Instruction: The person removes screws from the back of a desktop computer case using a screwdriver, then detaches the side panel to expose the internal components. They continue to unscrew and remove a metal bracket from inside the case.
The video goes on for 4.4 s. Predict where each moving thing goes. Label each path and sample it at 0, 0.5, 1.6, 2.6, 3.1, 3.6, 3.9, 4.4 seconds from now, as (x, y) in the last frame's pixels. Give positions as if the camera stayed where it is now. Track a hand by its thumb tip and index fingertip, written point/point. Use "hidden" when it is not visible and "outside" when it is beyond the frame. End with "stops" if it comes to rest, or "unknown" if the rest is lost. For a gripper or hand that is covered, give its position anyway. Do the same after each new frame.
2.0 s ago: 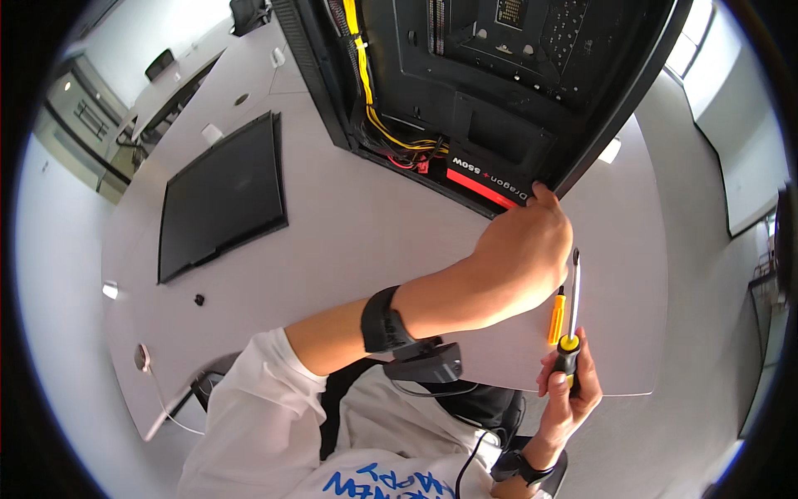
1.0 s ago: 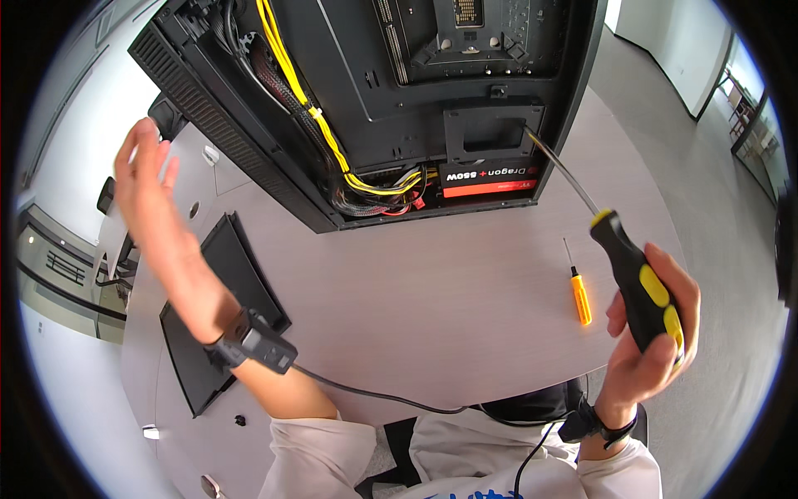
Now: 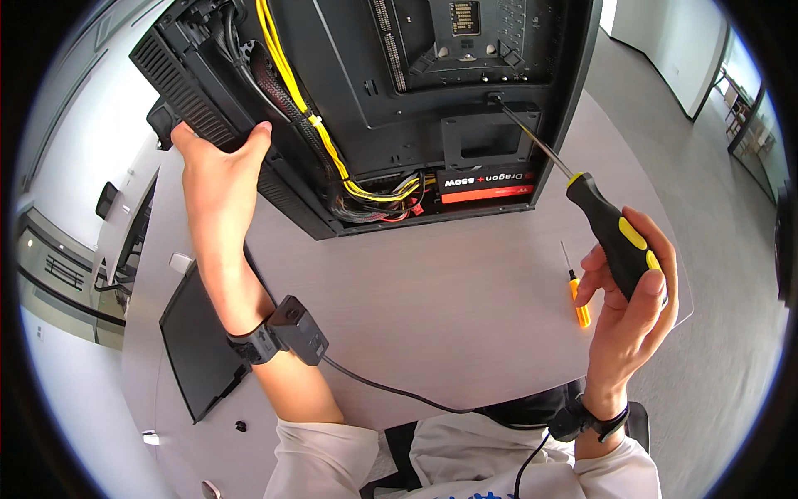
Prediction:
black and yellow screwdriver: (585, 193) (598, 175) (567, 189) (561, 195) (564, 190) (565, 194) (559, 194) (566, 220)
small black screw: (494, 99) (490, 89) (468, 102) (480, 98) stops
left hand: (259, 126)/(215, 123) (236, 150)/(190, 131) (490, 257)/(485, 238) (537, 235)/(550, 182) (558, 270)/(582, 208) (554, 257)/(572, 197) (546, 240)/(567, 193) (539, 233)/(553, 186)
right hand: (662, 273)/(621, 210) (692, 234)/(635, 195) (584, 290)/(629, 225) (607, 306)/(645, 255) (571, 313)/(613, 269) (580, 309)/(594, 276) (570, 322)/(658, 232) (564, 309)/(634, 252)

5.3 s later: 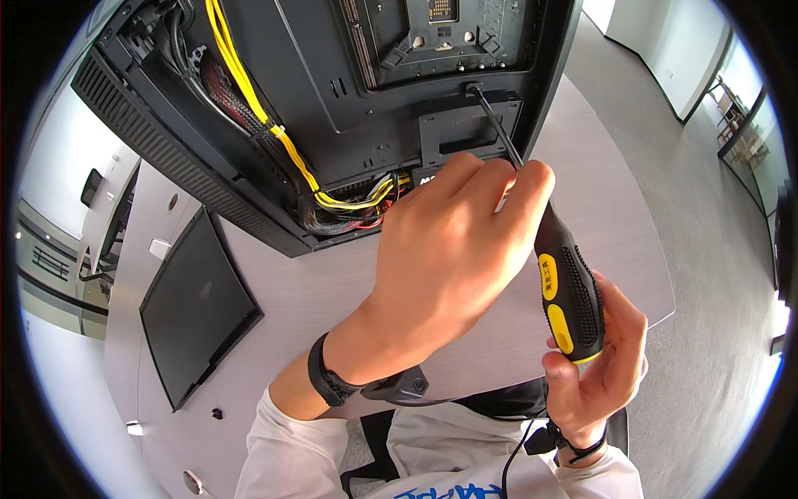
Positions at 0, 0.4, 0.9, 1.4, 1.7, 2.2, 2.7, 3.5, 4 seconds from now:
black and yellow screwdriver: (547, 225) (557, 227) (555, 230) (548, 202) stops
left hand: (509, 218)/(533, 177) (514, 231)/(546, 186) (514, 222)/(540, 183) (528, 232)/(557, 192) (526, 239)/(572, 180) (533, 243)/(570, 189) (536, 247)/(568, 188) (533, 268)/(575, 197) (528, 257)/(573, 191)
right hand: (517, 355)/(601, 267) (534, 343)/(615, 263) (538, 329)/(601, 283) (562, 318)/(616, 246) (554, 305)/(617, 252) (563, 311)/(597, 247) (546, 326)/(603, 245) (548, 332)/(568, 284) (546, 326)/(567, 278)

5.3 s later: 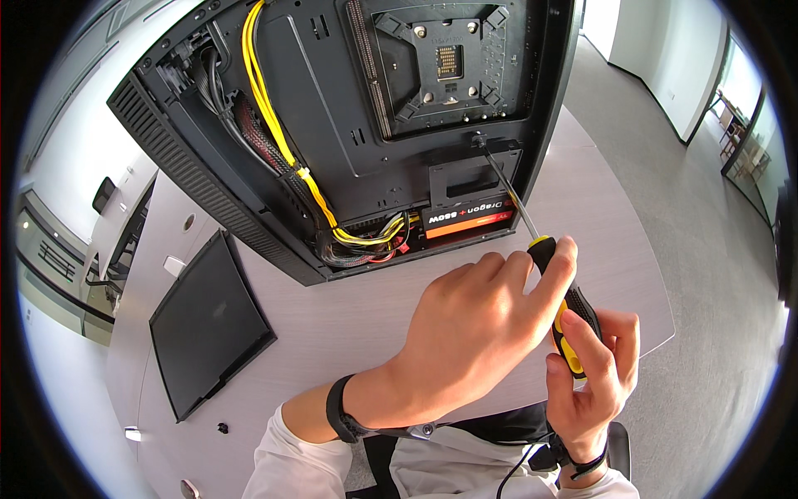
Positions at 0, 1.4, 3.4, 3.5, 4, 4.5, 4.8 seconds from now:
black and yellow screwdriver: (542, 251) (545, 237) (537, 242) (536, 242) (541, 252) (591, 296) (620, 325)
small black screw: (479, 140) (482, 140) (479, 139) (478, 139) (481, 138) (522, 182) (512, 210)
left hand: (522, 296)/(564, 239) (525, 257)/(555, 229) (529, 246)/(530, 196) (529, 246)/(530, 196) (536, 255)/(538, 204) (523, 253)/(553, 185) (491, 249)/(510, 176)
right hand: (539, 363)/(559, 317) (548, 344)/(570, 298) (546, 356)/(564, 326) (546, 356)/(563, 328) (555, 370)/(562, 351) (597, 419)/(657, 374) (654, 431)/(691, 374)

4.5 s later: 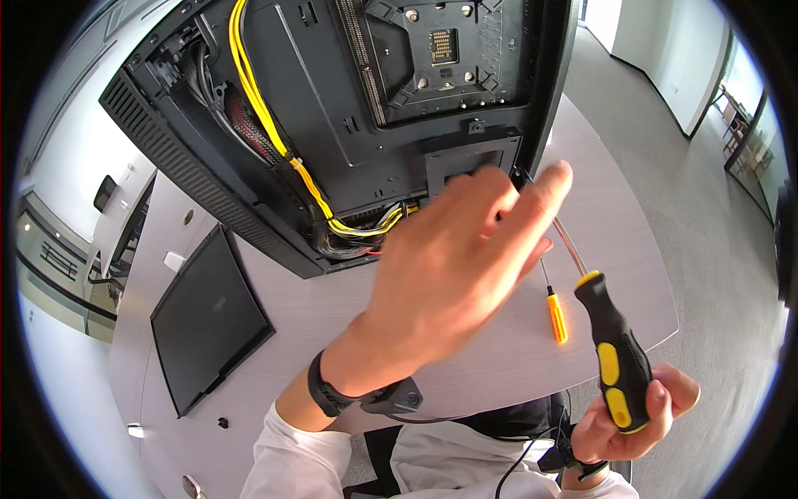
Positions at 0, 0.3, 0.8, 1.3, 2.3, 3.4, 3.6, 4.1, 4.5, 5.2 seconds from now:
black and yellow screwdriver: (592, 289) (623, 319) (615, 323) (643, 293) (592, 274) (589, 278) (587, 278) (587, 275) (585, 256) (574, 250)
black metal drive bracket: (471, 161) (471, 161) (471, 161) (471, 161) (471, 161) (486, 175) (486, 177) (482, 167) (512, 208) (518, 269)
small black screw: (521, 171) (511, 200) (500, 223) hidden hidden (490, 311) stops
left hand: (522, 243)/(553, 173) (489, 239)/(508, 163) (476, 227)/(491, 204) (494, 260)/(487, 253) (488, 309)/(485, 304) (431, 189)/(407, 193) (430, 188)/(405, 188) (429, 181)/(411, 186) (443, 222)/(428, 221) (455, 263)/(443, 257)
right hand: (598, 417)/(659, 372) (655, 430)/(694, 372) (664, 418)/(693, 358) (684, 384)/(703, 340) (599, 334)/(619, 309) (597, 338)/(619, 311) (597, 338)/(620, 312) (596, 333)/(618, 306) (594, 314)/(606, 287) (583, 311)/(588, 288)

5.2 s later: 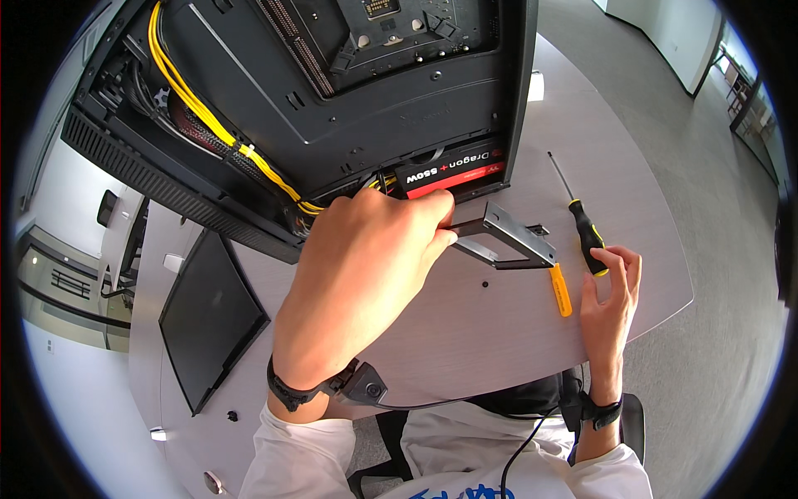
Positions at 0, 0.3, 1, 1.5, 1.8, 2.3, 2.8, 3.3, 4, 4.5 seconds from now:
black metal drive bracket: (501, 238) (490, 220) (474, 218) (460, 242) (456, 242) (449, 256) (442, 228) (457, 158) (445, 112) (442, 116)
left hand: (437, 234)/(423, 229) (430, 233)/(416, 221) (416, 232)/(416, 201) (411, 245)/(411, 216) (398, 246)/(405, 211) (398, 253)/(405, 222) (389, 235)/(377, 220) (390, 166)/(365, 173) (394, 136)/(383, 140) (401, 145)/(379, 149)
right hand: (591, 279)/(595, 253) (592, 278)/(596, 253) (592, 277)/(595, 253) (591, 277)/(592, 254) (590, 277)/(590, 255) (589, 278)/(589, 257) (589, 282)/(587, 250) (505, 189)/(513, 180) (500, 105)/(505, 97) (496, 105)/(497, 93)

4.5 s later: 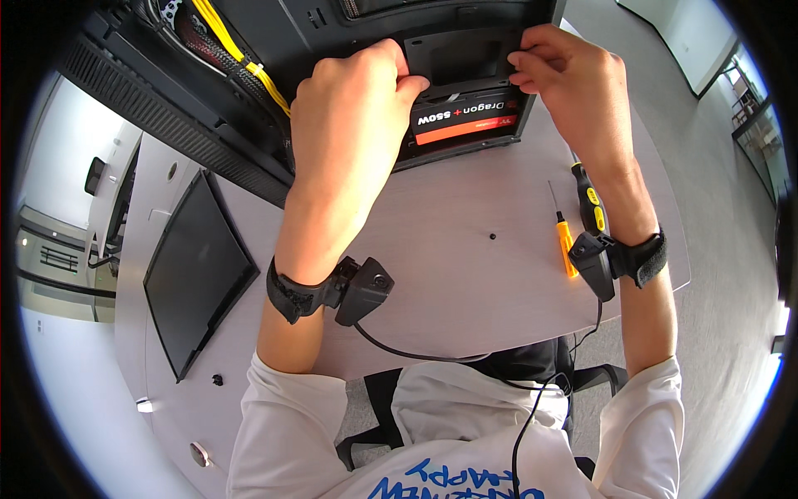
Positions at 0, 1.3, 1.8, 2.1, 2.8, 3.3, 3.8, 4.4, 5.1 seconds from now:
black metal drive bracket: (461, 60) (414, 46) (385, 52) (382, 51) (379, 47) (388, 51) (402, 46) (460, 59) (456, 60)
left hand: (417, 83)/(393, 85) (387, 81)/(365, 95) (364, 82)/(349, 105) (362, 82)/(347, 103) (365, 77)/(354, 106) (367, 77)/(354, 101) (378, 77)/(358, 97) (402, 86)/(383, 103) (409, 83)/(386, 95)
right hand: (518, 55)/(519, 45) (639, 225)/(625, 212) (628, 268)/(619, 256) (618, 278)/(611, 267) (615, 291)/(607, 281) (617, 294)/(610, 282) (615, 288)/(608, 276) (560, 143)/(542, 73) (519, 121)/(513, 49)

